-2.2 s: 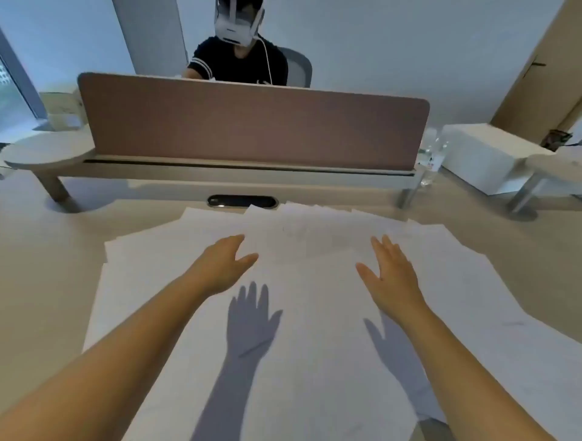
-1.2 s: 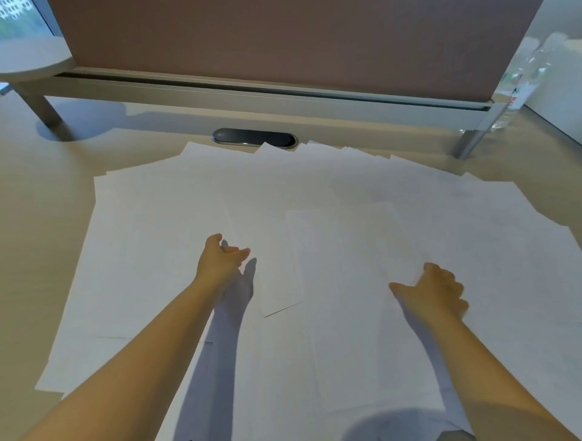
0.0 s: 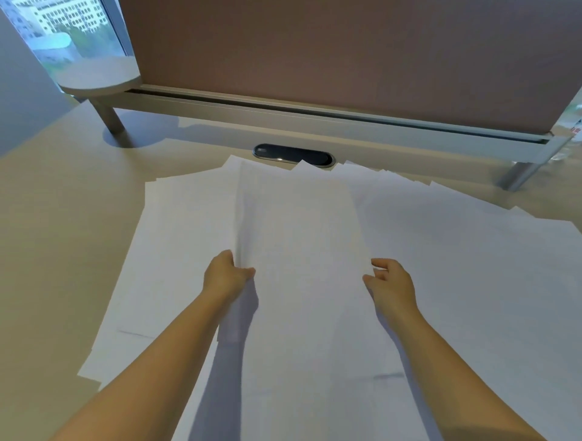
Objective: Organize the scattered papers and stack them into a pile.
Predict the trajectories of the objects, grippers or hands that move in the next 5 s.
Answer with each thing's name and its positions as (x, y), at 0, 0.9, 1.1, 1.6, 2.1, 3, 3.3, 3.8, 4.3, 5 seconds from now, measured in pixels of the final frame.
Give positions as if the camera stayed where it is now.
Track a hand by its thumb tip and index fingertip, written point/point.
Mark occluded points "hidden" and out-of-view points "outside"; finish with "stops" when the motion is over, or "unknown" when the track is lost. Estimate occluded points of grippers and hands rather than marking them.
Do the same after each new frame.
stack of white paper sheets: (305, 273) (280, 249) (280, 249) (282, 258) (277, 261) (280, 261) (306, 265) (320, 265) (315, 271) (284, 262)
left hand: (250, 267)/(242, 265) (224, 241)/(189, 225) (219, 244)/(176, 225) (208, 243)/(169, 231) (190, 253)/(172, 257) (235, 261)/(225, 255) (241, 259)/(237, 253) (273, 255)/(248, 247) (258, 271)/(257, 270) (229, 269)/(228, 268)
right hand: (362, 276)/(365, 260) (351, 255)/(386, 241) (343, 263)/(380, 243) (371, 260)/(398, 245) (396, 253)/(395, 236) (325, 264)/(331, 252) (368, 269)/(374, 255) (352, 262)/(381, 250) (371, 274)/(391, 259) (349, 257)/(357, 241)

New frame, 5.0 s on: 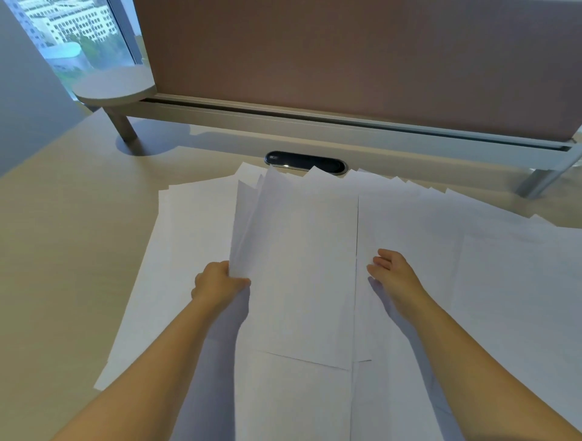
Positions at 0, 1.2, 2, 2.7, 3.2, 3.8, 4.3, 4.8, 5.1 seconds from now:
stack of white paper sheets: (300, 273) (333, 271) (402, 204) (435, 317) (470, 289) (455, 321) (409, 303) (373, 299) (369, 268)
left hand: (245, 279)/(243, 278) (272, 285)/(275, 268) (344, 231)/(332, 220) (377, 298)/(363, 280) (398, 271)/(351, 259) (399, 291)/(372, 268) (351, 269)/(317, 252) (336, 275)/(329, 276) (326, 267)/(329, 261)
right hand: (366, 267)/(373, 251) (382, 268)/(379, 260) (494, 213)/(496, 185) (517, 336)/(503, 326) (568, 319)/(560, 301) (534, 348)/(521, 330) (479, 303)/(487, 280) (432, 298)/(428, 292) (433, 257)/(422, 242)

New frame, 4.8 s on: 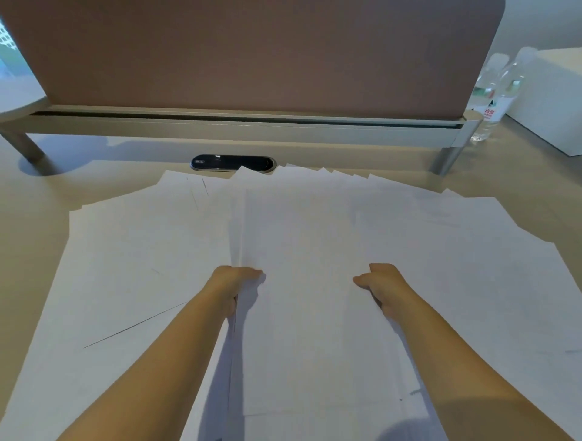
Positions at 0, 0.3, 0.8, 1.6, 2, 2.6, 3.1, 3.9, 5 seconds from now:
stack of white paper sheets: (305, 291) (287, 264) (184, 110) (181, 183) (191, 210) (197, 204) (195, 201) (223, 197) outside
left hand: (261, 274)/(255, 276) (240, 268)/(241, 262) (90, 96)/(84, 90) (100, 168)/(84, 149) (151, 225)/(142, 202) (133, 194)/(116, 176) (157, 213)/(154, 194) (188, 250)/(187, 234) outside
right hand: (354, 282)/(353, 276) (341, 243)/(330, 230) (264, 102)/(263, 86) (236, 138)/(242, 118) (239, 195)/(242, 175) (247, 164)/(255, 154) (268, 108)/(266, 67) (265, 199)/(271, 190) (63, 257)/(50, 255)

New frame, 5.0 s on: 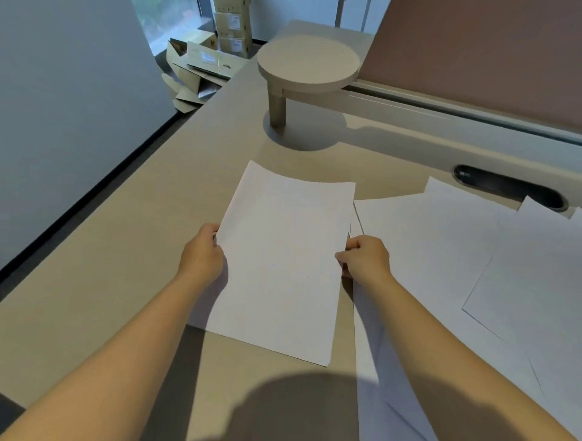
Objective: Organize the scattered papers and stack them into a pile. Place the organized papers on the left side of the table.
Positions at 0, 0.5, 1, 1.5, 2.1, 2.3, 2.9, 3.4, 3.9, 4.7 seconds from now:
stack of white paper sheets: hidden hidden (482, 347) (496, 342) (556, 349) (545, 360) (495, 331) (479, 339) (503, 356) (560, 350)
left hand: (211, 245)/(220, 229) (305, 252)/(307, 239) (422, 309)/(374, 277) (447, 287)/(418, 268) (452, 292)/(467, 305) (460, 342)/(463, 355) (458, 288)/(419, 253) (422, 318)/(425, 320) (431, 308)/(429, 330) (508, 308)/(456, 272)
right hand: (344, 259)/(346, 259) (419, 265)/(413, 253) (568, 325)/outside (577, 330)/outside outside outside (551, 319)/(571, 294) (544, 349)/(554, 330) outside outside

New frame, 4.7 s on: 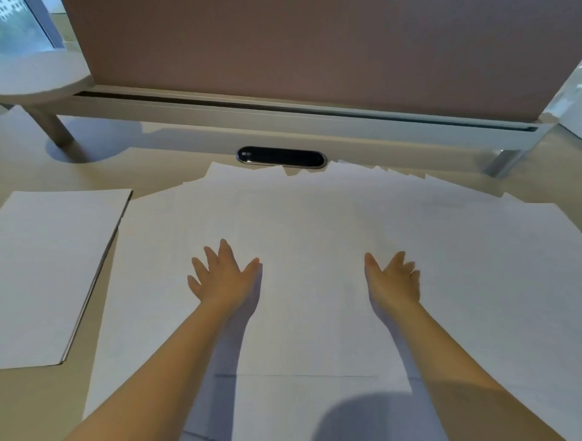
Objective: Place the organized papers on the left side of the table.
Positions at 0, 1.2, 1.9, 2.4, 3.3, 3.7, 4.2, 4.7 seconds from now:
stack of white paper sheets: (305, 277) (289, 292) (320, 298) (324, 291) (322, 280) (322, 295) (308, 244) (245, 56)
left hand: (253, 256)/(218, 239) (227, 273)/(220, 268) (252, 263)/(225, 251) (264, 271)/(233, 277) (258, 252)/(229, 248) (271, 294)/(241, 296) (246, 252)/(242, 233) (136, 126)/(125, 85)
right hand: (366, 255)/(403, 252) (330, 262)/(350, 252) (374, 257)/(385, 246) (368, 269)/(370, 266) (365, 238)/(376, 224) (364, 274)/(364, 272) (360, 230)/(353, 226) (331, 98)/(325, 79)

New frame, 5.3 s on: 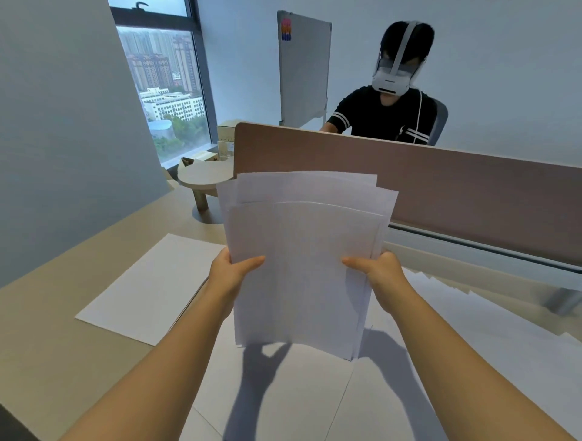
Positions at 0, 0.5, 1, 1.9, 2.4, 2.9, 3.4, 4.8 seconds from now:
stack of white paper sheets: (305, 264) (303, 250) (304, 256) (301, 266) (303, 263) (312, 272) (238, 268) (149, 282)
left hand: (264, 255)/(254, 241) (263, 243)/(257, 232) (269, 247)/(260, 229) (238, 196)/(248, 209) (277, 271)/(270, 256) (286, 284)/(275, 270) (199, 264)/(201, 257) (224, 305)/(229, 302)
right hand: (340, 256)/(351, 245) (332, 241)/(340, 229) (347, 224)/(377, 182) (338, 228)/(347, 217) (330, 271)/(338, 261) (340, 289)/(345, 280) (281, 264)/(281, 255) (302, 317)/(311, 312)

